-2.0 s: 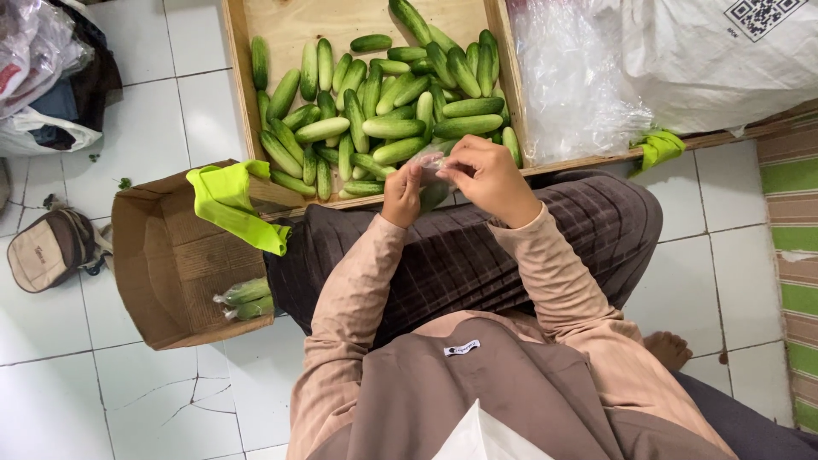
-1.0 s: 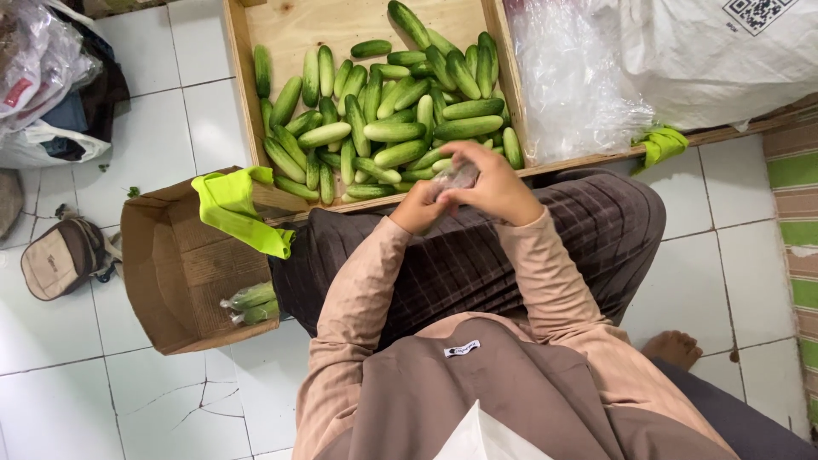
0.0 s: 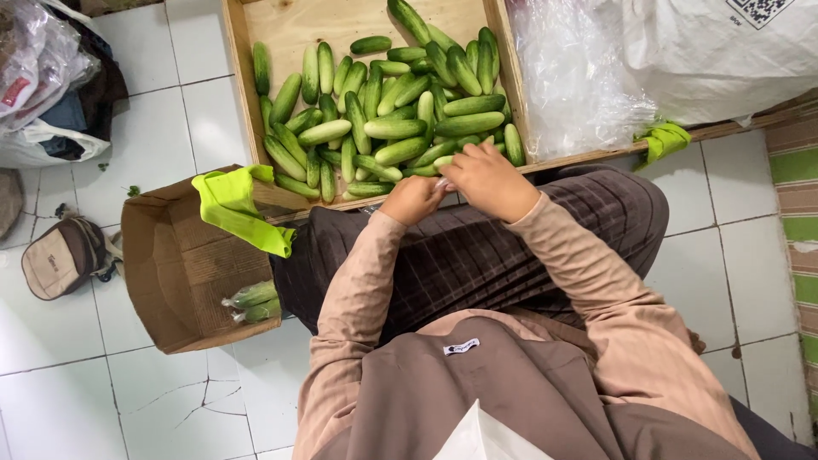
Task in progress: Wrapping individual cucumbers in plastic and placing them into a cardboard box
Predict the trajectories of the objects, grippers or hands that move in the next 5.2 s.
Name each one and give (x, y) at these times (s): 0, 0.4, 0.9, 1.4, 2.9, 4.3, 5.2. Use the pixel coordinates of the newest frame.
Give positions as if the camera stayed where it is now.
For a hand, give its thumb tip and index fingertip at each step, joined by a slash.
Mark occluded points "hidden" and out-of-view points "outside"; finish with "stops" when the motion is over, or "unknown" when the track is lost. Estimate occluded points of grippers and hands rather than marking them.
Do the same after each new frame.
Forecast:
cucumber in clear plastic bag: (442, 188) (449, 192) (445, 185) (455, 184) (492, 186) (477, 153) (441, 147)
left hand: (449, 186)/(435, 198) (461, 199)/(445, 205) (451, 186)/(437, 202) (463, 188)/(459, 178) (434, 163)/(434, 163) (434, 175)/(438, 176) (430, 165)/(428, 165)
right hand: (444, 185)/(445, 171) (466, 175)/(467, 177) (444, 194)/(435, 163) (474, 180)/(475, 184) (443, 185)/(440, 177) (434, 164)/(446, 156) (431, 174)/(432, 172)

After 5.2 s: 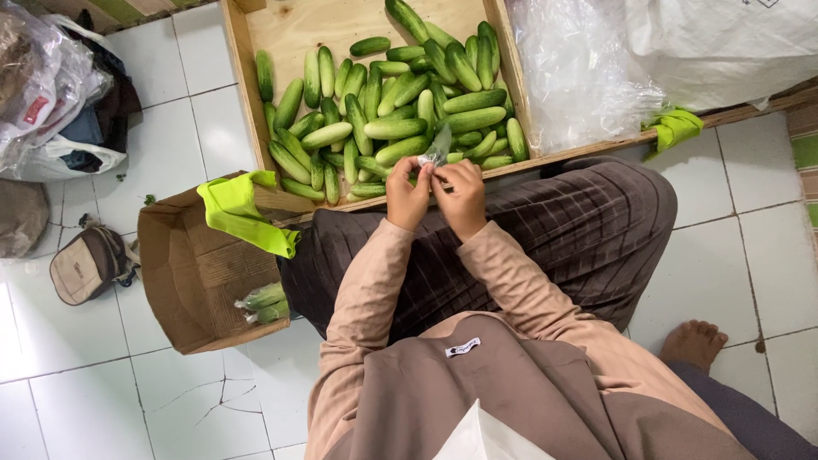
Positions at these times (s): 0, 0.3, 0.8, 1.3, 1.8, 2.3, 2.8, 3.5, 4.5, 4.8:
cucumber in clear plastic bag: (438, 146) (436, 133) (436, 167) (453, 164) (433, 183) (429, 190) (425, 201) (420, 210) (423, 203) (429, 204)
left hand: (429, 164)/(426, 165) (428, 169)/(428, 171) (426, 172)/(429, 173) (444, 178)/(439, 174) (433, 179)/(429, 175) (435, 185)/(431, 184) (424, 183)/(422, 181) (419, 179)/(418, 176) (429, 187)/(424, 178) (437, 189)/(433, 176)
right hand: (430, 173)/(430, 172) (429, 171)/(432, 165) (436, 174)/(444, 177) (443, 178)/(450, 183) (437, 181)/(438, 189) (428, 183)/(427, 175) (419, 180)/(423, 178) (418, 182)/(423, 185) (426, 176)/(427, 184) (432, 179)/(434, 183)

